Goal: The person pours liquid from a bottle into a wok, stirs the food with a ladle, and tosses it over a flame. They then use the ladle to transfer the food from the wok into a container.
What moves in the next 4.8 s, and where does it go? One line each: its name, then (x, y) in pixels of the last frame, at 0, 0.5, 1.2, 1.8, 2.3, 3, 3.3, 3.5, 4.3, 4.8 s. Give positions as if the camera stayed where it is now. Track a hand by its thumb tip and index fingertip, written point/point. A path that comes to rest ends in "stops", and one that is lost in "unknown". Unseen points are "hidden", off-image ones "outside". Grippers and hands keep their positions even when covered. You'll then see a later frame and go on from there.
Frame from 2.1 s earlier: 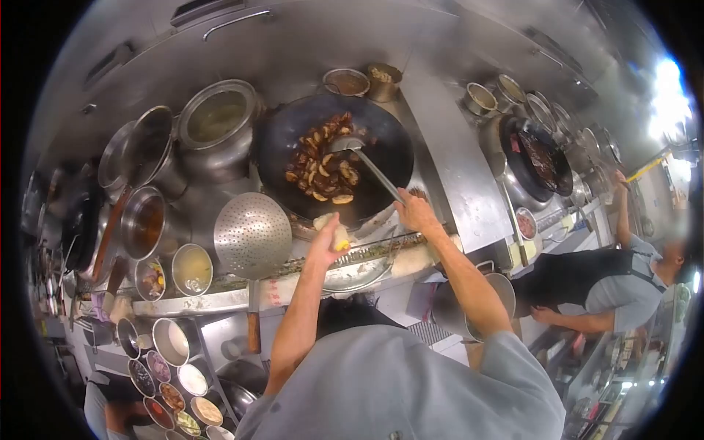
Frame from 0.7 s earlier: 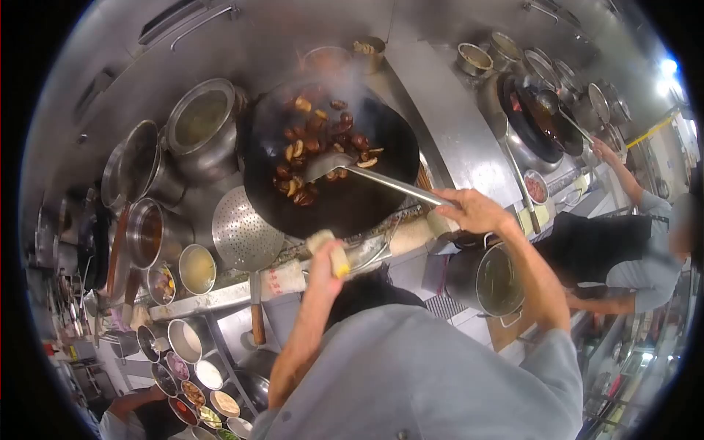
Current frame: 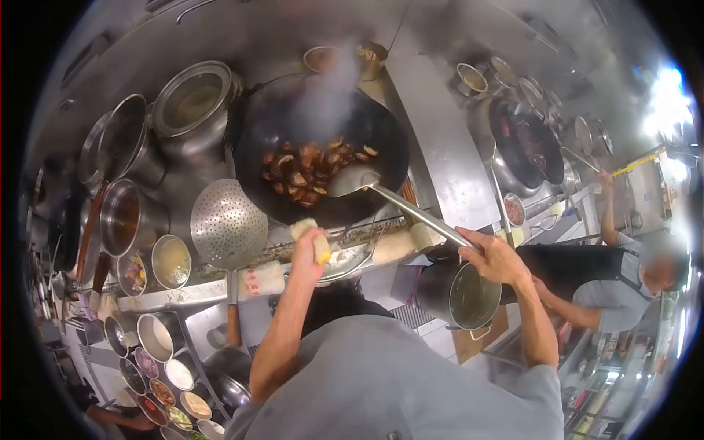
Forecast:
large black wok: (322, 152) (309, 138) (313, 142) (341, 183) (334, 174) (284, 153) (285, 145) (285, 143) (310, 152) (335, 169)
long steel ladle with wooden grip: (404, 203) (348, 167) (334, 174) (398, 210) (378, 194) (370, 200) (357, 210) (369, 206) (361, 185) (385, 207)
folded cream and yellow cloth: (312, 238) (312, 221) (311, 220) (331, 267) (321, 255) (301, 240) (300, 223) (298, 221) (307, 227) (324, 248)
batch of brown mushrooms: (313, 170) (302, 154) (309, 168) (328, 175) (325, 167) (300, 165) (294, 149) (292, 145) (302, 145) (320, 170)
left hand: (322, 222)/(321, 221) (313, 193)/(314, 199) (325, 189)/(322, 192) (337, 244)/(334, 242) (331, 248)/(329, 244) (313, 222)/(313, 222) (309, 197)/(310, 197) (309, 194)/(308, 193) (319, 203)/(320, 202) (332, 236)/(331, 235)
right hand: (461, 246)/(457, 227) (370, 198)/(367, 195) (375, 192)/(371, 179) (471, 225)/(460, 212) (447, 226)/(440, 207) (419, 276)/(418, 256) (367, 267)/(371, 251) (393, 265)/(398, 247) (398, 224)/(400, 206) (446, 227)/(439, 215)

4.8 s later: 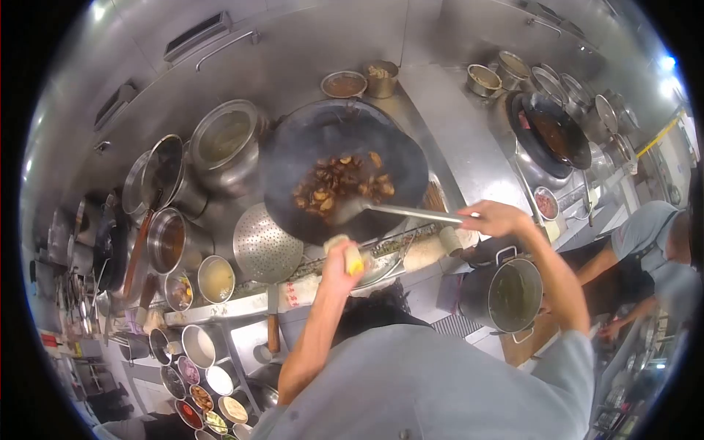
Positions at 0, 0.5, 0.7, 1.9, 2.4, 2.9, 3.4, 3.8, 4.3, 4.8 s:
large black wok: (345, 180) (340, 200) (349, 245) (330, 285) stops
long steel ladle with wooden grip: (401, 211) (401, 260) (406, 261) hidden (412, 259) stops
folded cream and yellow cloth: (347, 253) (353, 289) (363, 325) outside outside outside outside outside outside outside
clear bottle with orange cap: hidden hidden hidden outside outside (393, 287) (358, 261) (341, 261) (429, 232) (310, 260)
batch of brown mushrooms: (341, 185) (339, 198) (339, 228) (346, 240) stops
left hand: (353, 242)/(353, 241) (361, 276)/(362, 275) (369, 310)/(369, 306) outside outside outside outside outside outside/(293, 438) outside
right hand: (459, 223)/(454, 213) (437, 308)/(437, 294) (441, 318)/(439, 303) outside outside (373, 332)/(380, 300) (357, 305)/(356, 268) (336, 304)/(336, 274) (423, 273)/(431, 239) (284, 311)/(287, 271)

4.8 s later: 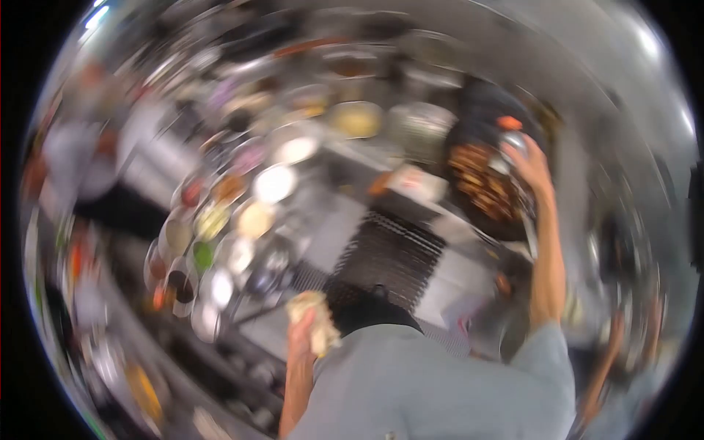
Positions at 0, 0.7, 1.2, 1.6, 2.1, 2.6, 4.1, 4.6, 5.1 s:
large black wok: (492, 178) (492, 178) (492, 178) (492, 178) (492, 178) (521, 158) (534, 139) (528, 135) (527, 131)
long steel ladle with wooden grip: (525, 209) (525, 209) (525, 209) (525, 209) (525, 209) (555, 200) (553, 171) (540, 162) (536, 156)
folded cream and yellow cloth: (315, 319) (220, 384) (263, 315) (377, 300) (479, 244) (487, 212) (507, 179) (495, 177) (498, 188)
clear bottle with orange cap: (510, 143) (160, 275) (171, 283) (171, 283) (171, 283) hidden hidden hidden hidden
batch of brown mushrooms: (482, 180) (482, 180) (482, 180) (482, 180) (482, 180) (482, 180) (506, 142) (506, 139) (511, 127)
left hand: (311, 306)/(313, 288) (212, 375)/(206, 362) (259, 301)/(265, 287) (380, 288)/(383, 289) (478, 220)/(481, 236) (498, 204)/(494, 203) (517, 168)/(514, 171) (505, 176)/(501, 175) (510, 180)/(505, 179)
right hand: (500, 142)/(508, 130) (152, 299)/(141, 282) (427, 236)/(434, 231) (466, 220)/(476, 214) (543, 248)/(555, 232) (555, 246)/(556, 239) (583, 209)/(580, 203) (562, 202)/(562, 193) (554, 192)/(554, 185)

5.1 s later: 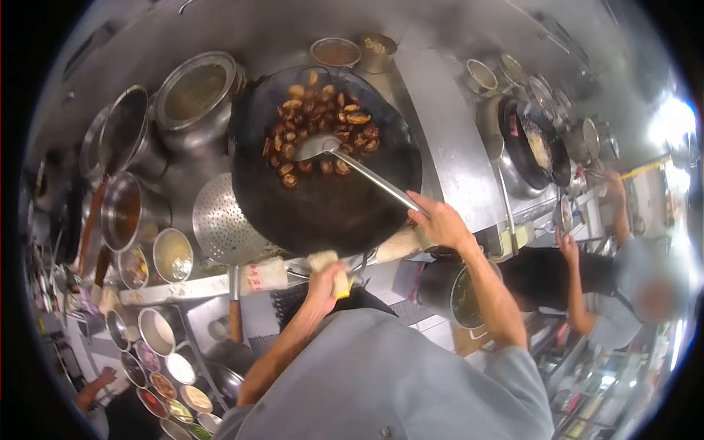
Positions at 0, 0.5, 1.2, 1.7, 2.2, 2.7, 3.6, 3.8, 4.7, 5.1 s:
large black wok: (327, 162) (315, 137) (320, 136) (323, 156) (329, 157) (329, 180) (318, 134) (319, 135) (329, 166) (324, 158)
long steel ladle with wooden grip: (365, 172) (383, 181) (353, 143) (385, 176) (380, 191) (393, 218) (348, 144) (340, 169) (379, 184) (414, 194)
folded cream and yellow cloth: (332, 272) (306, 218) (314, 219) (326, 238) (330, 249) (322, 272) (314, 219) (315, 220) (336, 280) (332, 269)
batch of brown mushrooms: (320, 126) (308, 138) (312, 138) (319, 153) (323, 155) (321, 168) (302, 137) (303, 131) (324, 134) (318, 141)
left hand: (341, 250)/(338, 244) (317, 198)/(317, 195) (324, 190)/(324, 193) (336, 212)/(335, 212) (341, 232)/(340, 231) (331, 253)/(327, 249) (321, 189)/(323, 196) (328, 191)/(326, 196) (347, 255)/(344, 250) (342, 256)/(336, 246)
right hand: (416, 212)/(413, 193) (419, 225)/(424, 206) (385, 177)/(386, 162) (434, 222)/(432, 203) (433, 224)/(427, 208) (457, 242)/(448, 223) (378, 182)/(381, 165) (385, 199)/(385, 181) (431, 232)/(428, 213) (413, 255)/(411, 241)

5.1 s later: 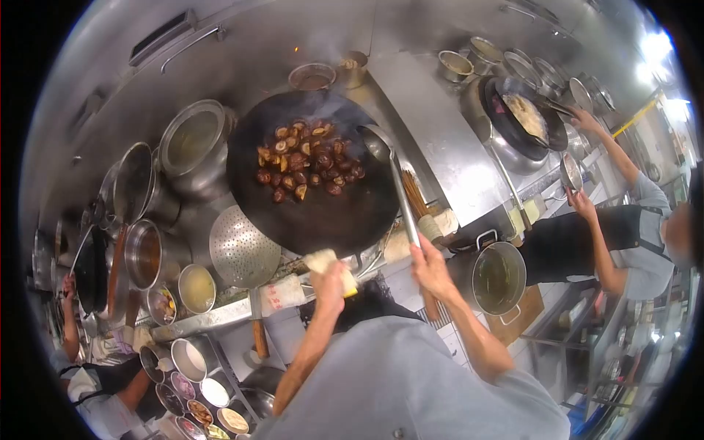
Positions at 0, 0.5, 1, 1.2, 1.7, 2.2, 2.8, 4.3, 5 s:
large black wok: (315, 175) (320, 214) (323, 209) (326, 209) (356, 220) (398, 349) (405, 385) outside (377, 421)
long steel ladle with wooden grip: (399, 188) (369, 251) (375, 269) (375, 269) (392, 279) outside hidden outside outside
folded cream and yellow cloth: (333, 271) (328, 311) (339, 312) (341, 311) (306, 319) (273, 319) (314, 284) (292, 362) (306, 332)
batch of brown mushrooms: (307, 161) (330, 221) (327, 234) (327, 232) (344, 232) (394, 339) (390, 362) (352, 427) (390, 394)
left hand: (340, 257)/(333, 250) (333, 296)/(337, 295) (347, 292)/(348, 292) (351, 294)/(352, 291) (322, 308)/(326, 306) (289, 329)/(295, 323) (317, 300)/(327, 301) (291, 377)/(292, 377) (311, 348)/(317, 347)
right hand: (409, 245)/(408, 234) (416, 281)/(394, 288) (396, 251)/(396, 240) (397, 258)/(394, 258) (416, 351)/(404, 327) outside/(295, 439) outside outside outside

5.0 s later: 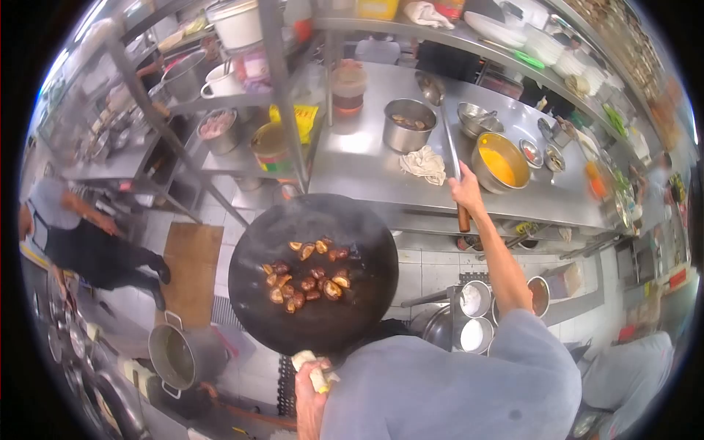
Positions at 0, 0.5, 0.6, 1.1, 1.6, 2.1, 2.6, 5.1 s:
large black wok: (313, 275) (267, 279) (261, 292) (305, 336) (303, 272) (283, 287) (234, 285) hidden
long steel ladle with wooden grip: (450, 139) (332, 257) (340, 255) (321, 353) (399, 208) (440, 138) (331, 239) hidden
folded cream and yellow cloth: (313, 370) (296, 351) (316, 373) (321, 395) (311, 366) (308, 374) (303, 363) hidden
batch of brown mushrooms: (305, 276) (260, 255) (246, 254) (286, 325) (363, 148) (410, 118) stops
left hand: (316, 359)/(316, 354) (292, 341)/(295, 339) (315, 360)/(314, 356) (321, 382)/(322, 381) (313, 355)/(313, 350) (307, 364)/(303, 361) (299, 352)/(295, 346) unknown
right hand: (448, 173)/(454, 151) (382, 320)/(377, 296) (377, 322)/(373, 293) (360, 367)/(348, 370) (447, 259)/(423, 252) (442, 171)/(447, 153) (367, 290)/(360, 272) unknown

